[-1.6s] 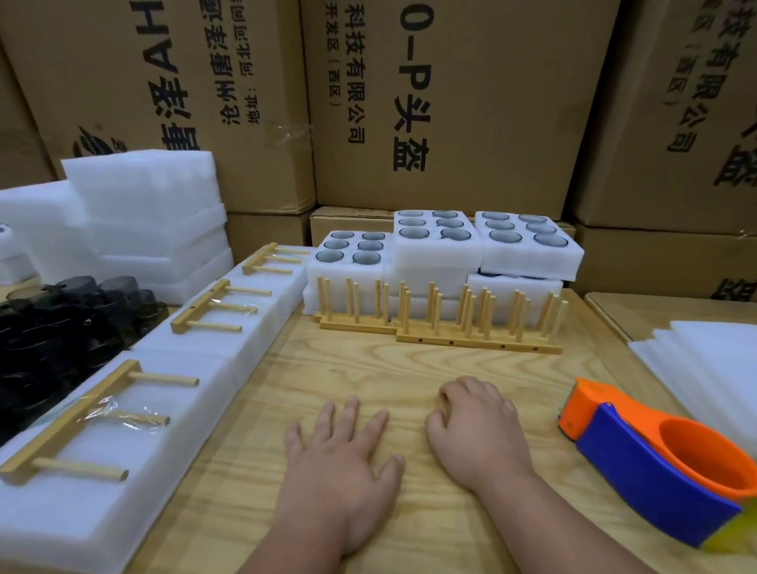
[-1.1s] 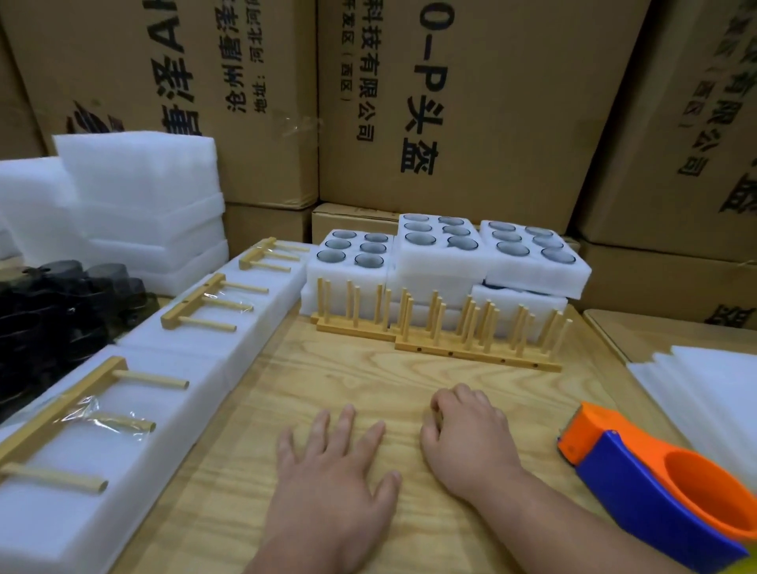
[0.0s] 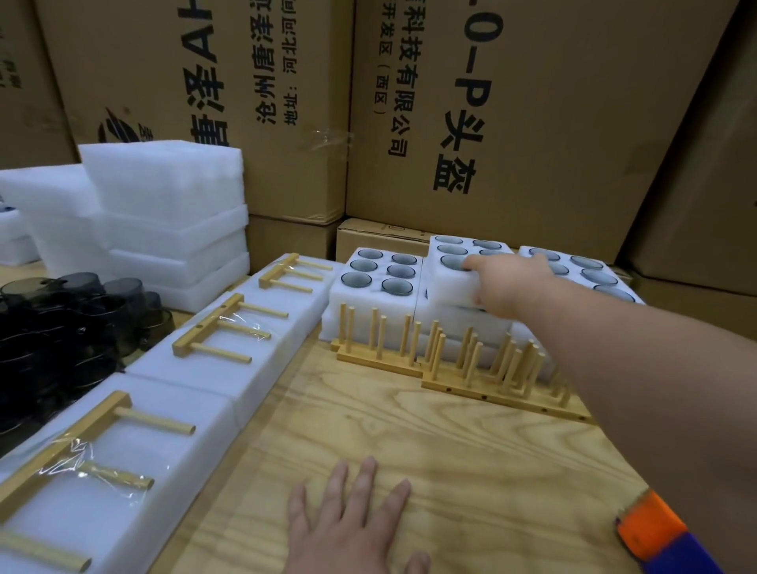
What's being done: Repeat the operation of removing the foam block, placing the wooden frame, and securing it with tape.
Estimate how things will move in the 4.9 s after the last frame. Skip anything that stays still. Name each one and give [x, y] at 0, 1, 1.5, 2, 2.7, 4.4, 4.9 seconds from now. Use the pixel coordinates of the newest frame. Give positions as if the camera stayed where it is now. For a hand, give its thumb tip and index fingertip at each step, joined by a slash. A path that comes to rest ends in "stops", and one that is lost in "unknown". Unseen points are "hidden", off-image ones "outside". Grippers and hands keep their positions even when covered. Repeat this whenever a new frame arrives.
white foam block holding six glass cups: [468, 270] [503, 415] [513, 571] outside stops
left hand: [435, 572]/[417, 529] [433, 522]/[416, 447] [418, 529]/[407, 459] [415, 537]/[404, 467] [416, 538]/[405, 469] [429, 554]/[427, 477] [377, 536]/[378, 476]
right hand: [488, 287]/[451, 265] [544, 490]/[526, 432] outside [449, 533]/[482, 440] outside/[470, 511] unknown

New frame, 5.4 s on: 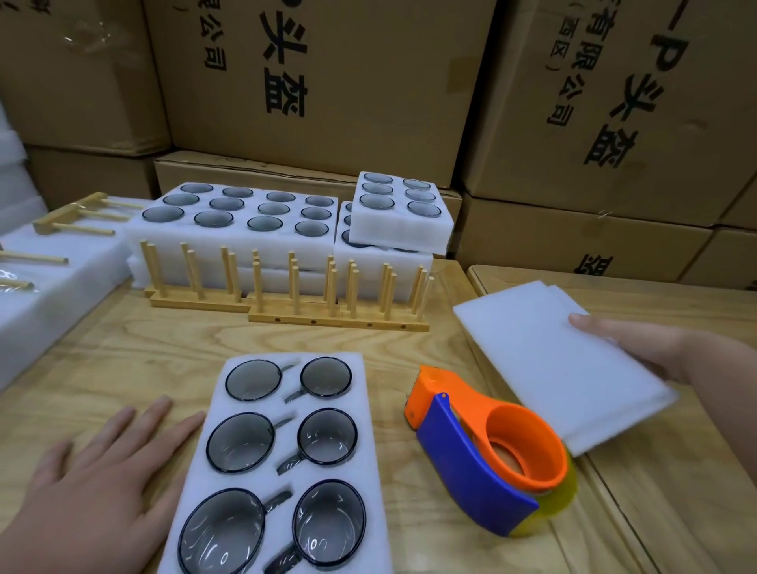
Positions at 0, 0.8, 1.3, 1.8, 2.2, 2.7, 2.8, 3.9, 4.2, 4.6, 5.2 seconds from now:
stack of white foam sheets: [562, 369] [635, 461] [697, 546] [649, 526] [610, 496] [628, 530] [628, 526] [628, 526] [583, 491] [621, 479] [576, 402]
single white foam sheet: [562, 361] [619, 441] [665, 502] [619, 477] [589, 453] [590, 464] [594, 456] [287, 473] stops
left hand: [179, 466]/[194, 408] [184, 464]/[195, 408] [192, 452]/[198, 402] [185, 457]/[202, 399] [182, 462]/[202, 398] [194, 460]/[200, 399] stops
right hand: [575, 324]/[571, 360] [648, 428]/[618, 433] [710, 489]/[666, 489] [672, 472]/[625, 475] [609, 388]/[625, 374] [548, 427]/[604, 366] [559, 421]/[608, 379] [365, 381]/[382, 339] [508, 413]/[529, 371] [504, 436]/[542, 367] [286, 413]/[301, 363]

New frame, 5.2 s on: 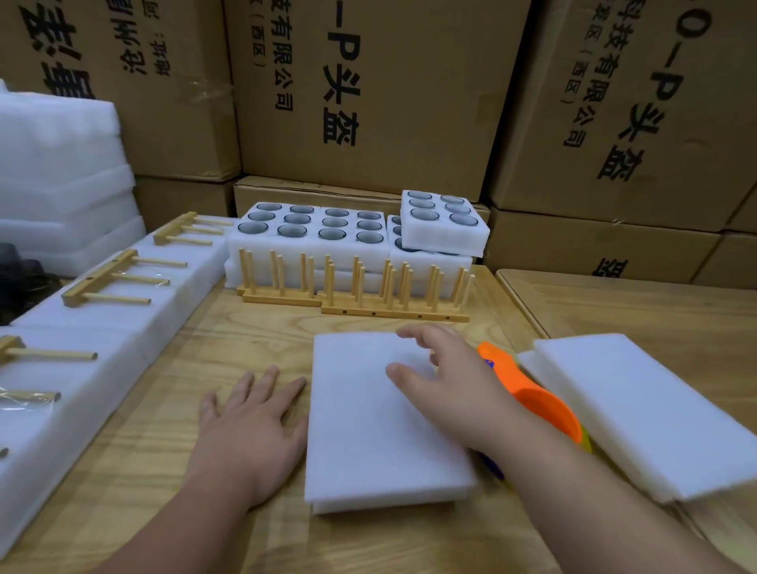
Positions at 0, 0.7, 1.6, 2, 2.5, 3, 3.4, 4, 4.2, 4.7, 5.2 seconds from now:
white foam block holding six glass cups: [388, 505] [367, 502] stops
single white foam sheet: [381, 414] [369, 411] [365, 407] [365, 407] [371, 411] stops
wooden frame with three pegs: [358, 299] [358, 299] [358, 299] [358, 299] [358, 299] [358, 300] [348, 300] [276, 280] [344, 327] [376, 388] [377, 391]
left hand: [315, 404]/[302, 365] [304, 344]/[330, 342] [308, 362]/[308, 327] [304, 349]/[311, 326] [303, 301]/[308, 309] [339, 289]/[326, 283] [324, 291]/[322, 294] [221, 285]/[243, 287] [305, 267]/[320, 285] [353, 308]/[359, 303] [343, 313]/[339, 293]
right hand: [390, 362]/[393, 330] [409, 345]/[404, 330] [408, 360]/[406, 325] [410, 361]/[405, 328] [415, 352]/[413, 331] [423, 353]/[416, 333] [424, 346]/[419, 331] [426, 331]/[415, 329] [420, 338]/[415, 328] [414, 349]/[413, 329] [411, 356]/[403, 329]

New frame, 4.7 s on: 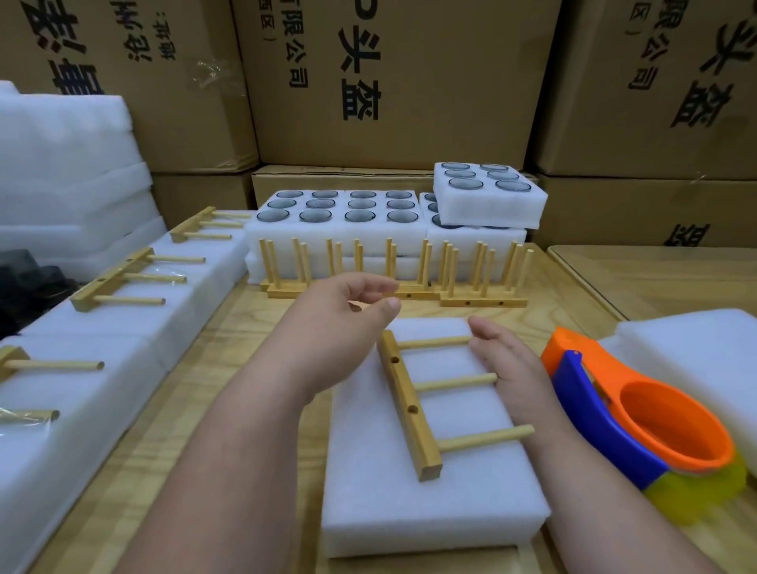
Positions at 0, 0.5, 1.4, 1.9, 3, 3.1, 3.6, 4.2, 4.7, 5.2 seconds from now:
wooden frame with three pegs: [432, 393] [430, 395] [432, 395] [431, 394] [409, 391] [411, 391] [417, 412] stops
orange and blue tape dispenser: [643, 420] [643, 420] [643, 420] [643, 420] [643, 420] [643, 420] [643, 420] [643, 420] [605, 428] [596, 400]
left hand: [395, 293]/[401, 287] [381, 301]/[374, 279] [356, 388]/[345, 336] [335, 398]/[343, 335] [362, 402]/[378, 340] [361, 404]/[378, 339] [368, 398]/[348, 337] [337, 397]/[383, 383] [263, 434]/[316, 410] [249, 469]/[275, 430]
right hand: [469, 341]/[466, 317] [466, 350]/[455, 317] [471, 347]/[474, 343] [487, 376]/[481, 372] [478, 385]/[477, 387] [478, 382]/[474, 382] [493, 343]/[473, 324] [528, 372]/[479, 367] [607, 388]/[595, 403] [616, 420]/[649, 432]

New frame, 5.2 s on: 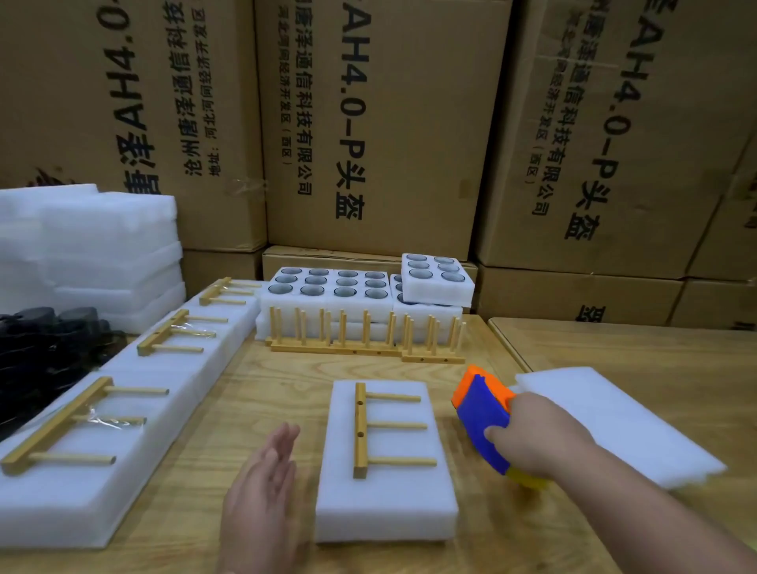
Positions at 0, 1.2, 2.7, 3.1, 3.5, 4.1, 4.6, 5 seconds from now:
orange and blue tape dispenser: [494, 424] [465, 378] [442, 400] [439, 374] [466, 376] [458, 342] [414, 322] [424, 335]
left hand: [275, 451]/[291, 427] [379, 454]/[353, 351] [401, 402]/[404, 402] [387, 379]/[391, 380] [264, 343]/[269, 353] [293, 407]/[298, 425] [305, 431]/[307, 462] [319, 440]/[309, 464]
right hand: [492, 427]/[508, 434] [463, 438]/[468, 386] [460, 457]/[449, 422] [456, 419]/[450, 395] [497, 411]/[496, 393] [430, 305]/[472, 320] [371, 287]/[405, 297] [385, 300]/[419, 308]

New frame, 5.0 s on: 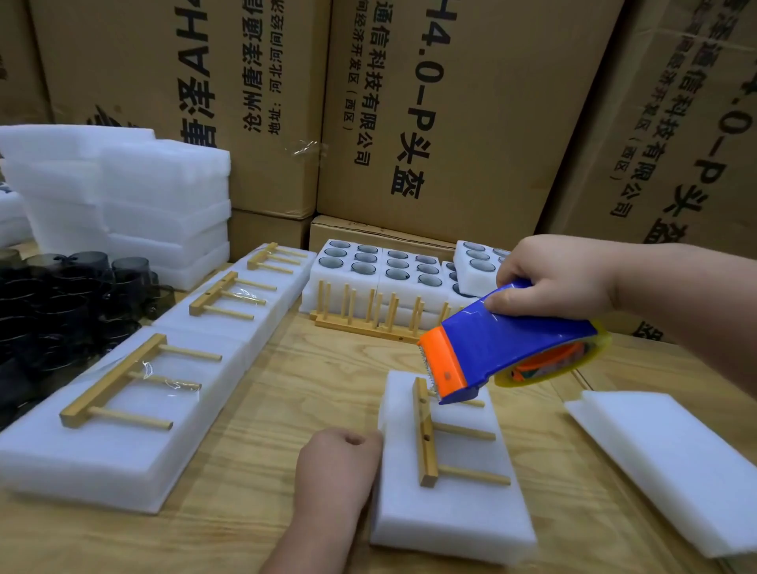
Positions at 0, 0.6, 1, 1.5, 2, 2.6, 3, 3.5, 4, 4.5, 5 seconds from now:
orange and blue tape dispenser: [511, 341] [540, 407] [536, 422] [540, 426] [592, 448] [608, 479] [597, 482] [597, 480] [596, 482] [625, 494] [635, 488]
left hand: [375, 434]/[362, 457] [373, 447]/[365, 440] [492, 395]/[453, 340] [532, 438]/[454, 361] [537, 479]/[487, 392] [530, 464]/[492, 400] [497, 441]/[491, 400] stops
right hand: [479, 298]/[517, 311] [517, 363]/[557, 385] [523, 378]/[544, 404] [555, 477]/[528, 384] [632, 481]/[577, 396] [637, 496]/[568, 423] [619, 487]/[549, 421] [611, 488]/[554, 416] [612, 490]/[557, 415] [632, 501]/[584, 425] [646, 499]/[595, 411]

